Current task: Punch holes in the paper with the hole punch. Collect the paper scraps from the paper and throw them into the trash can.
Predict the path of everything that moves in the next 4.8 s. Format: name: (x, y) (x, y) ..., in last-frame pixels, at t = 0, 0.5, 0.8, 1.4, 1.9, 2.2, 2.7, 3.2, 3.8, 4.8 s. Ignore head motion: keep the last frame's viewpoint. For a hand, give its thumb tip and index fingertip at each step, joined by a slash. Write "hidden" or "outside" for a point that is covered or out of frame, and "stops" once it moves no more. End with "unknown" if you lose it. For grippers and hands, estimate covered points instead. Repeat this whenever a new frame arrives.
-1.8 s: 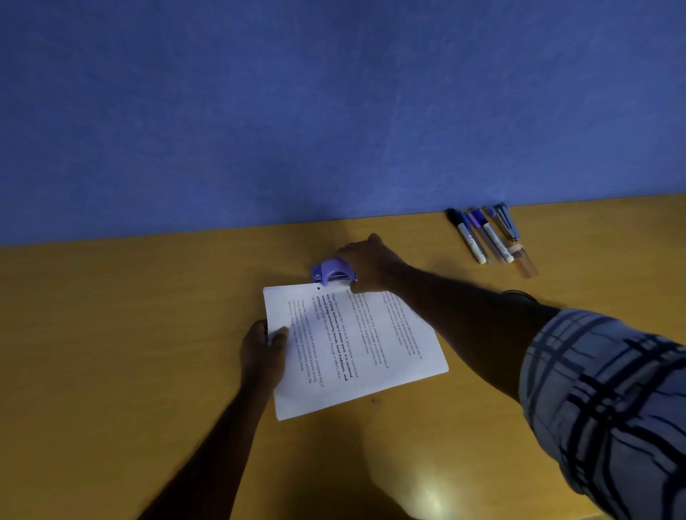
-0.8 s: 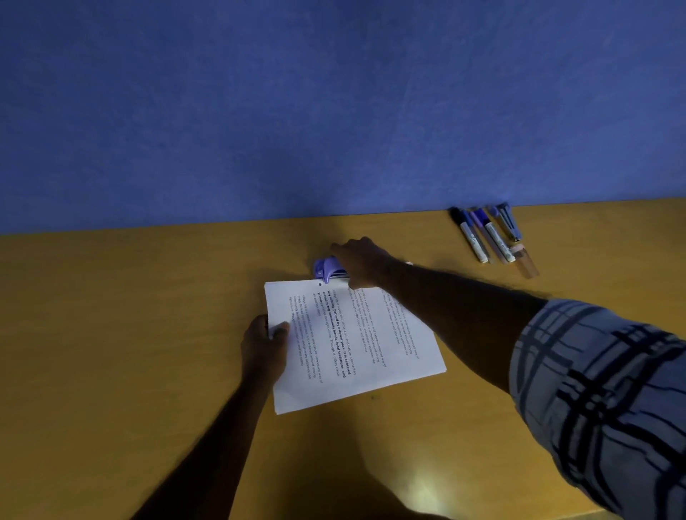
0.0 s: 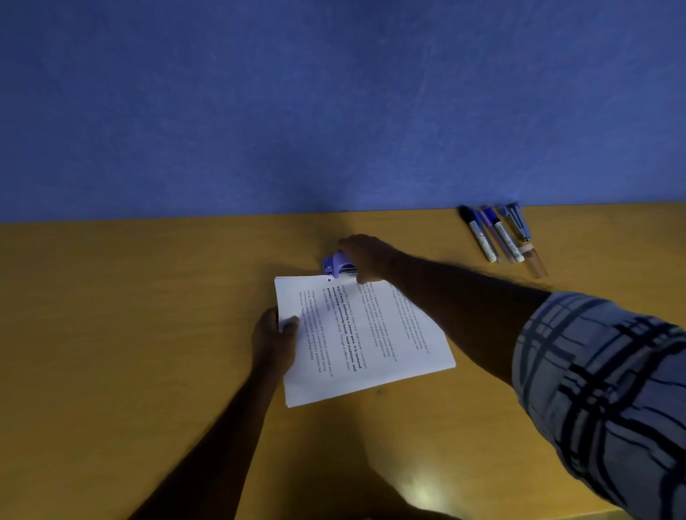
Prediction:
stack of printed white paper: (358, 329) (355, 330) (351, 333) (348, 337) (352, 351) (353, 354) (347, 363) (341, 361) (368, 326) (365, 292)
purple hole punch: (343, 264) (349, 265) (349, 265) (357, 266) (358, 269) (351, 268) stops
left hand: (294, 315)/(288, 314) (292, 315)/(287, 315) (293, 314)/(278, 309) (349, 260)/(359, 246) (346, 265)/(353, 243) (353, 306)/(356, 287) (319, 320)/(319, 326) (297, 339)/(306, 336) (329, 340)/(324, 310) (325, 318)/(313, 284)
right hand: (358, 285)/(344, 255) (386, 275)/(381, 259) (377, 274)/(379, 272) (379, 274)/(379, 274) (385, 290)/(386, 291) (386, 292)/(388, 294) (427, 305)/(450, 292) (403, 357)/(406, 359) (416, 337)/(427, 306) (444, 340)/(449, 308)

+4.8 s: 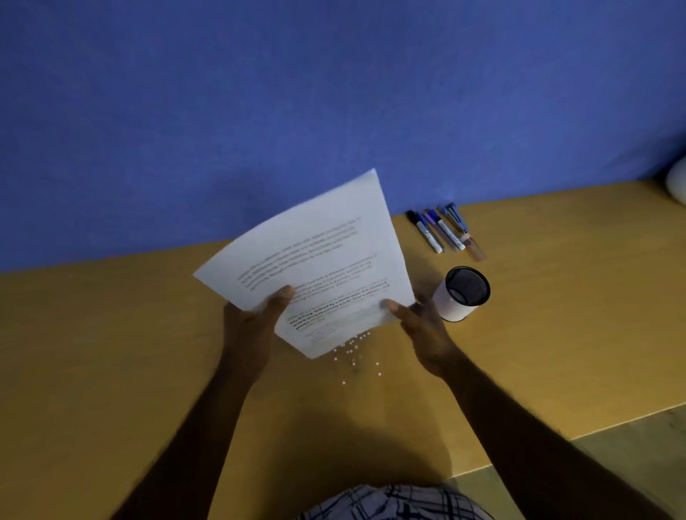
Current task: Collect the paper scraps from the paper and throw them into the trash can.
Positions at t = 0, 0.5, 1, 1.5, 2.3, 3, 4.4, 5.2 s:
stack of printed white paper: (322, 273) (320, 262) (324, 284) (330, 293) (333, 272) (242, 351) (211, 377) (211, 377)
small white paper scraps: (353, 348) (353, 348) (353, 348) (353, 348) (353, 348) (353, 348) (353, 348) (334, 345)
left hand: (289, 293)/(277, 268) (237, 300)/(231, 275) (265, 315)/(251, 294) (263, 308)/(253, 292) (296, 316)/(301, 315) (181, 371)/(190, 361) (243, 353)/(230, 335) (327, 328)/(319, 300)
right hand: (388, 303)/(397, 285) (393, 280)/(396, 252) (384, 292)/(386, 268) (390, 283)/(389, 269) (388, 302)/(387, 284) (305, 356)/(300, 350) (331, 327)/(340, 300) (343, 366)/(334, 328)

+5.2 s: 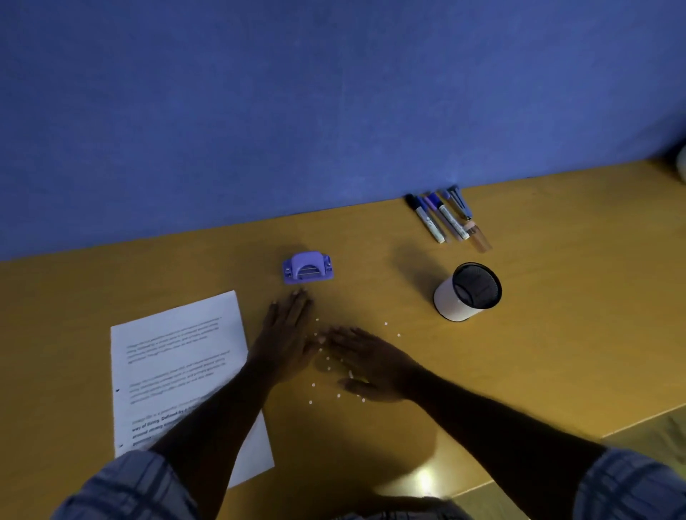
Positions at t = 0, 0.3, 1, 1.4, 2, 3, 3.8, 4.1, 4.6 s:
small white paper scraps: (328, 359) (343, 344) (338, 350) (320, 361) (357, 377) hidden (354, 391) (340, 402) (340, 402)
left hand: (319, 335)/(309, 301) (334, 373)/(324, 328) (321, 396)/(294, 345) (327, 405)/(298, 349) (364, 444)/(347, 372) (346, 454)/(323, 384) (344, 437)/(324, 374) (341, 442)/(317, 377) (342, 442)/(311, 380)
right hand: (338, 378)/(327, 334) (385, 339)/(395, 301) (338, 359)/(340, 314) (341, 404)/(329, 358) (365, 392)/(383, 347) (345, 434)/(335, 380) (348, 432)/(360, 377) (350, 410)/(363, 357) (353, 430)/(359, 371)

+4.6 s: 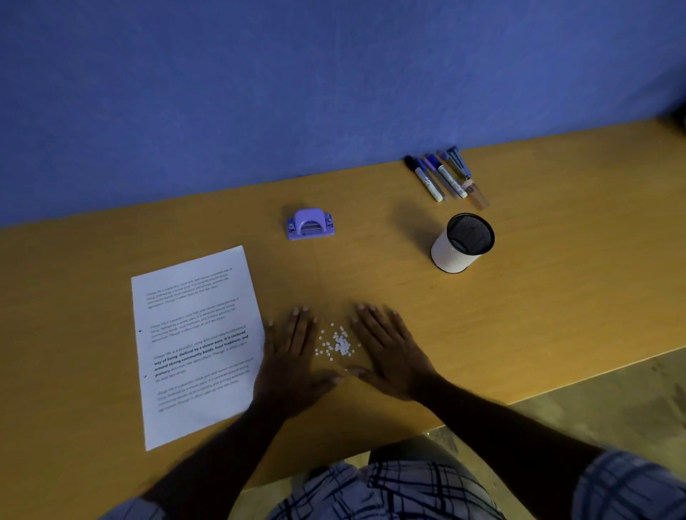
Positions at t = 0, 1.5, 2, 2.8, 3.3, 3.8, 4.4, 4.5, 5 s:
small white paper scraps: (340, 343) (341, 334) hidden hidden hidden (361, 327) (455, 242) (471, 232) (473, 225)
left hand: (341, 376)/(314, 325) (339, 379)/(314, 325) (342, 378)/(319, 325) (339, 378)/(316, 326) (340, 374)/(319, 324) (336, 367)/(324, 328) (370, 330)/(357, 306) (374, 326)/(363, 301) (374, 316)/(363, 297)
right hand: (352, 366)/(357, 316) (339, 339)/(337, 312) (352, 375)/(344, 334) (346, 364)/(335, 336) (356, 369)/(345, 354) (363, 325)/(359, 318) (459, 247)/(457, 235) (476, 236)/(474, 226) (492, 223)/(478, 218)

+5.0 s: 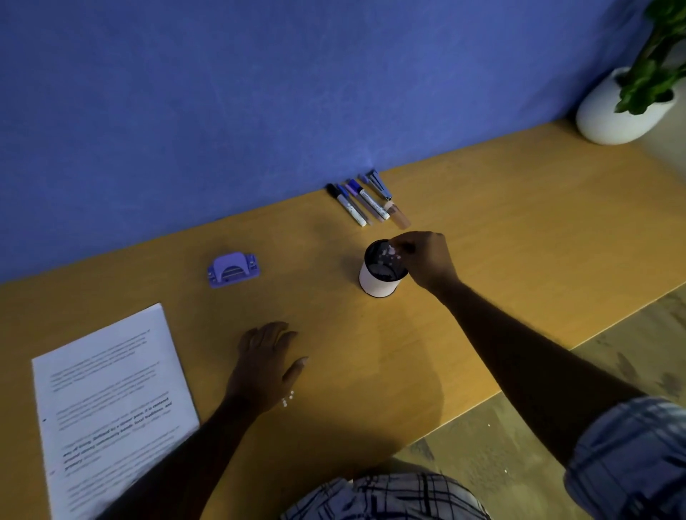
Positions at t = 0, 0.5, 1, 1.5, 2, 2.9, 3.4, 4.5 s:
small white paper scraps: (389, 251) (286, 389) (286, 389) (286, 389) (286, 389) (279, 397) (286, 393) hidden
left hand: (302, 359)/(292, 339) (281, 358)/(269, 348) (235, 396)/(225, 384) (245, 423)/(226, 395) (268, 406)/(243, 363) (258, 398)/(231, 364) (267, 391)/(242, 355) (233, 393)/(226, 372)
right hand: (405, 249)/(391, 245) (392, 250)/(388, 253) (392, 260)/(383, 249) (303, 373)/(295, 365) (314, 353)/(300, 350) (286, 354)/(268, 372) (289, 401)/(292, 380) (285, 404)/(279, 390)

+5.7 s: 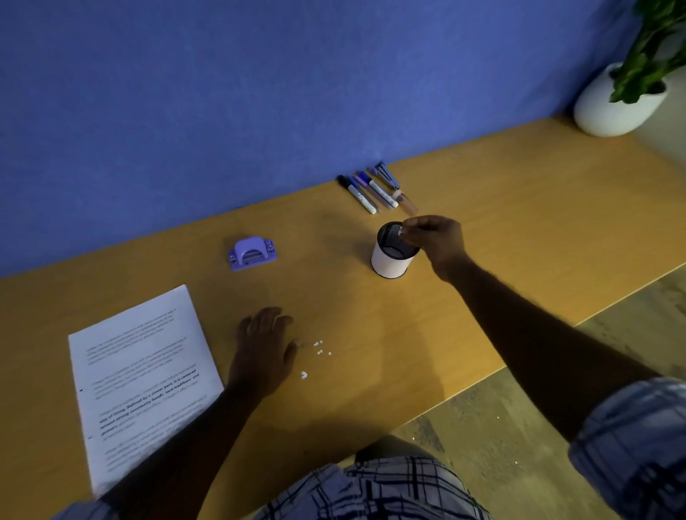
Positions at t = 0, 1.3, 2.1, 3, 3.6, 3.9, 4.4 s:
left hand: (294, 344)/(287, 324) (307, 373)/(304, 367) (297, 357)/(292, 358) (344, 265)/(341, 267) (384, 232)/(390, 230) (386, 227)/(392, 222) (375, 233)/(386, 224)
right hand: (404, 234)/(404, 227) (340, 351)/(338, 340) (319, 351)/(320, 343) (385, 247)/(389, 261) (411, 234)/(404, 231) (414, 228)/(407, 223) (412, 225)/(405, 218)

